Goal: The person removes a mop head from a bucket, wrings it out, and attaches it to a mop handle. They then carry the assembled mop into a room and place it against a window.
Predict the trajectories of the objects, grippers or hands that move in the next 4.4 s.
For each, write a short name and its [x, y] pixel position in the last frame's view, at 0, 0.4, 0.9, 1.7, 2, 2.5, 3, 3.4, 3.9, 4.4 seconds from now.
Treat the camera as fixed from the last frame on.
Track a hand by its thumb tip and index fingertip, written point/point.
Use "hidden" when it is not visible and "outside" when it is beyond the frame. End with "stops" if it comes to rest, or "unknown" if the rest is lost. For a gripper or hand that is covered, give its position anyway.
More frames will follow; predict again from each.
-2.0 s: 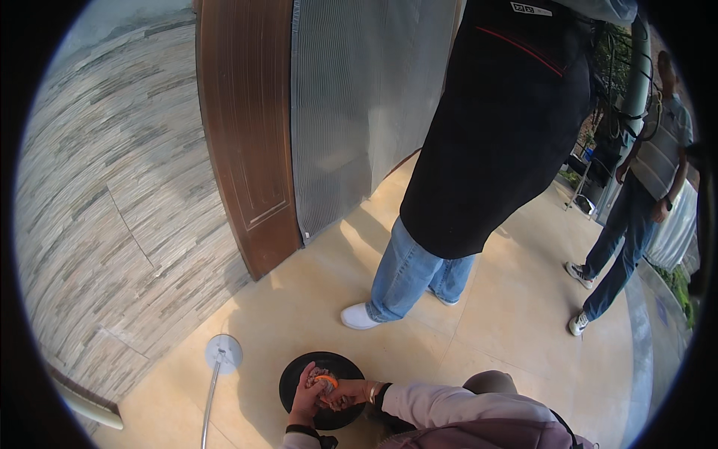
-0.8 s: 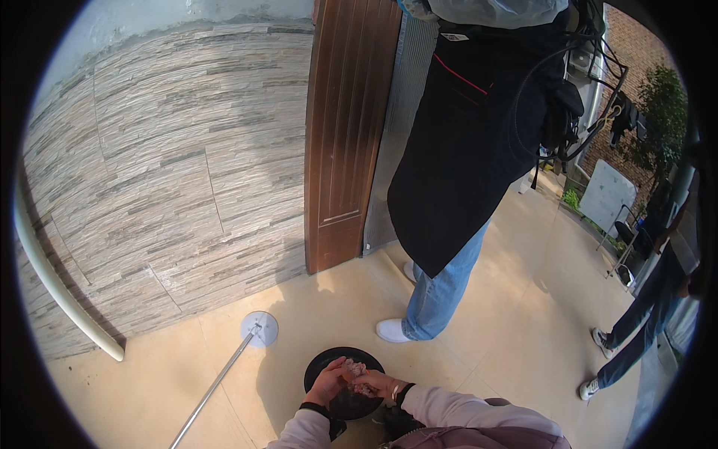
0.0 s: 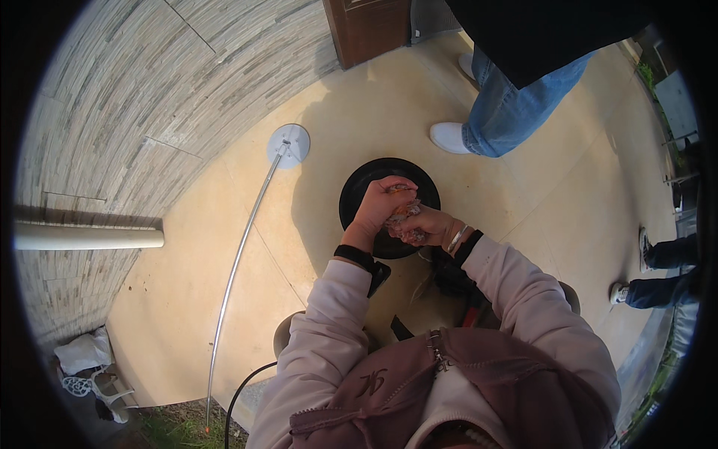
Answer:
orange and gray fringed mop head: [402, 213] [404, 216] [395, 210] [389, 184] [387, 173] [374, 185] [381, 169] [393, 187] [388, 173] [345, 142]
metal mop handle with gray disc: [288, 147] [288, 147] [288, 147] [288, 147] [288, 147] [288, 147] [288, 147] [298, 145] [276, 110] [276, 118]
left hand: [413, 195]/[414, 188] [407, 192]/[410, 189] [392, 196]/[394, 194] [370, 145]/[384, 150] [358, 160]/[370, 135] [351, 147]/[361, 135] [291, 200]/[291, 199] [274, 198]/[271, 192] [242, 175]/[238, 186] [201, 236]/[219, 270]
right hand: [395, 228]/[390, 225] [384, 229]/[391, 229] [384, 224]/[389, 216] [409, 165]/[407, 162] [433, 124]/[415, 124] [406, 149]/[389, 131] [397, 115]/[376, 122] [424, 133]/[403, 137] [403, 135]/[385, 118] [339, 58]/[320, 73]

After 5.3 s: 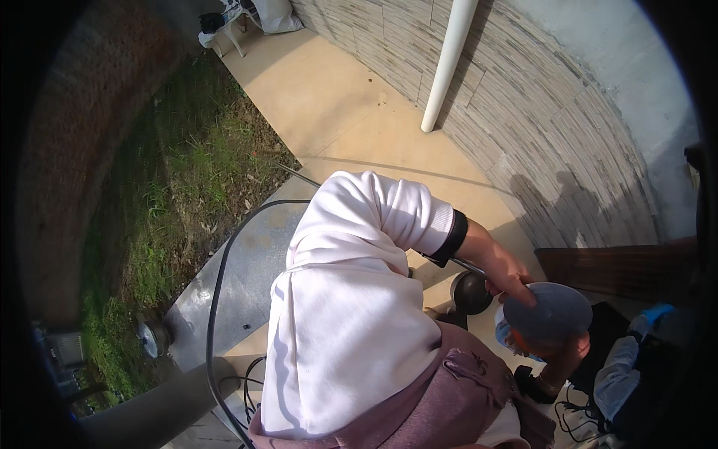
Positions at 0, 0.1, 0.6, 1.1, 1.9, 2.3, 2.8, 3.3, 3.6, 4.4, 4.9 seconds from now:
orange and gray fringed mop head: [518, 342] [519, 348] [513, 391] [526, 442] [461, 443] outside outside outside outside outside outside
metal mop handle with gray disc: [547, 315] [552, 322] [525, 352] [514, 377] [523, 378] [536, 391] [509, 410] [464, 431] [449, 431] [445, 437] [445, 436]
left hand: [530, 305]/[518, 303] [538, 318]/[525, 312] [497, 360]/[516, 353] [534, 392]/[518, 407] [558, 422]/[553, 440] outside outside outside outside outside outside
right hand: [577, 329]/[574, 324] [576, 347]/[573, 337] [544, 384]/[546, 379] [556, 434]/[567, 422] [523, 444]/[524, 438] outside outside outside outside outside outside

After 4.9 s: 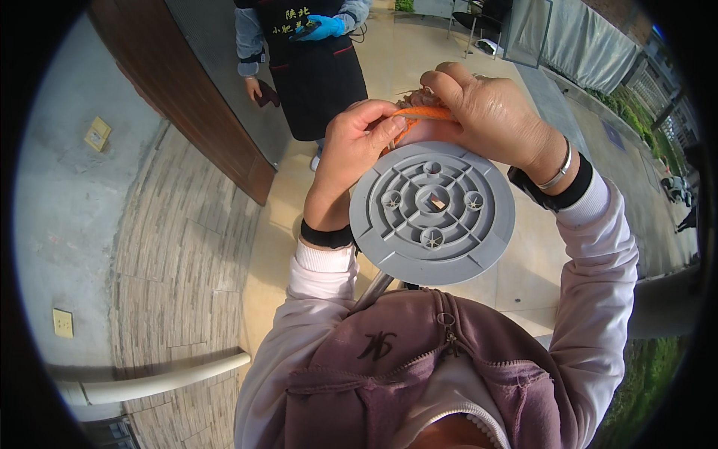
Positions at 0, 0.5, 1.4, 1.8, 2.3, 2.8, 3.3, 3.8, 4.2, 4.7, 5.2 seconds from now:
orange and gray fringed mop head: [422, 121] [416, 126] [435, 139] [434, 147] [425, 156] [403, 157] [377, 151] [386, 136] [381, 136] [382, 139] [387, 143]
metal mop handle with gray disc: [432, 210] [430, 209] [436, 212] [438, 213] [435, 218] [414, 202] [387, 191] [386, 189] [382, 189] stops
left hand: [403, 121]/[404, 117] [381, 123]/[383, 114] [377, 160]/[384, 149] [375, 169]/[385, 157] [376, 205]/[378, 174] [368, 231]/[371, 182] [344, 170]/[340, 147] [379, 145]/[377, 137] [374, 144]/[375, 136] stops
right hand: [435, 119]/[438, 93] [462, 131]/[460, 116] [502, 153]/[489, 137] [518, 174]/[498, 156] [498, 188]/[488, 167] [454, 172]/[452, 157] [424, 161]/[422, 149] [421, 165]/[418, 146] [418, 167]/[419, 157] [415, 149]/[417, 149] [421, 164]/[422, 155]

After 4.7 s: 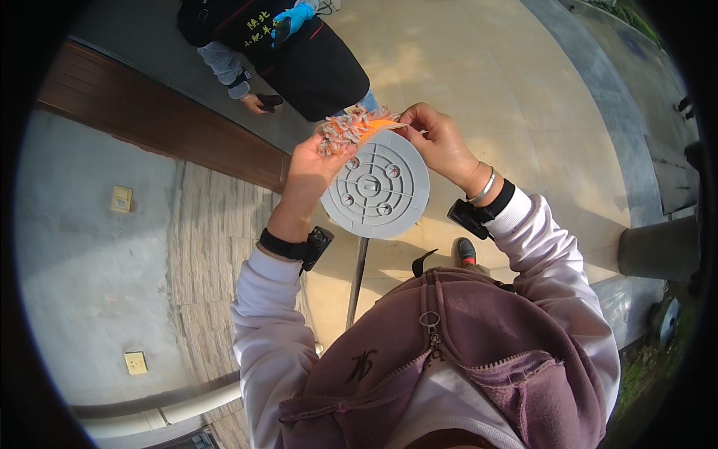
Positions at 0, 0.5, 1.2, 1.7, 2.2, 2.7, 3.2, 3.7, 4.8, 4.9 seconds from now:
metal mop handle with gray disc: [374, 185] [374, 183] [377, 175] [379, 175] [380, 180] stops
left hand: [353, 143]/[352, 131] [355, 140]/[354, 130] [357, 136]/[351, 132] [358, 134]/[350, 131] [360, 136]/[355, 128] [329, 190]/[328, 167] [347, 182]/[327, 171] [330, 169]/[320, 169] [348, 201]/[348, 206] [346, 202]/[344, 207]
right hand: [399, 128]/[403, 127] [410, 143]/[411, 132] [409, 143]/[416, 141] [414, 139]/[418, 139] [393, 155]/[393, 157] [404, 142]/[400, 148] [403, 143]/[398, 149] stops

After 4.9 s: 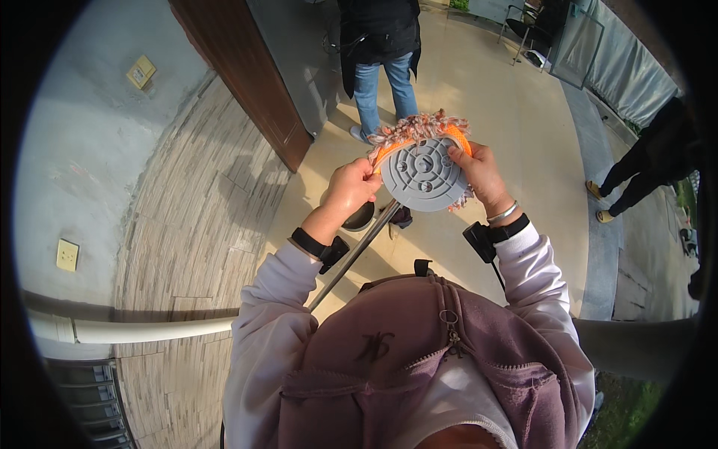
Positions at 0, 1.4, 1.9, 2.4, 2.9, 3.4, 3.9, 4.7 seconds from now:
left hand: [379, 176]/[374, 179] [391, 169]/[386, 168] [382, 159]/[382, 155] [387, 157]/[396, 153] [383, 152]/[390, 144] [387, 153]/[390, 144] [392, 151]/[394, 144] [377, 144]/[383, 132]
right hand: [450, 149]/[444, 152] [452, 152]/[448, 154] [454, 150]/[447, 149] [455, 155]/[459, 143] [463, 178]/[461, 174] [462, 174]/[467, 180] [469, 180]/[472, 179] [455, 183]/[457, 177]

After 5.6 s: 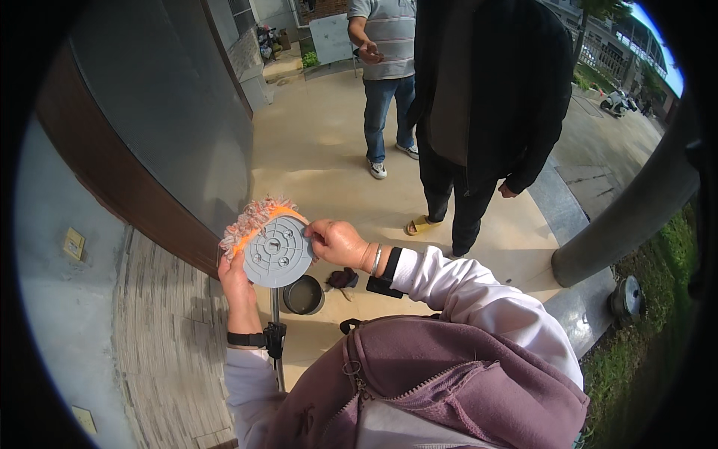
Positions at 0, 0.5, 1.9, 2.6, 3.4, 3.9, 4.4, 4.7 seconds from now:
orange and gray fringed mop head: [259, 221] [264, 223] [270, 217] [273, 209] [271, 206] [269, 211] stops
metal mop handle with gray disc: [276, 250] [280, 253] [297, 240] [297, 238] [292, 237] [297, 237] stops
left hand: [240, 248]/[238, 238] [245, 253]/[244, 244] [265, 263]/[263, 246] [266, 244]/[259, 241] [258, 258]/[251, 260] [270, 267]/[265, 268] [270, 259]/[267, 259] [265, 255]/[253, 247]
right hand: [315, 239]/[309, 230] [317, 259]/[312, 242] [313, 215]/[315, 218] [309, 217]/[310, 217] [302, 217]/[303, 217] [306, 215]/[307, 213] [308, 213]/[306, 221] [308, 215]/[308, 221]

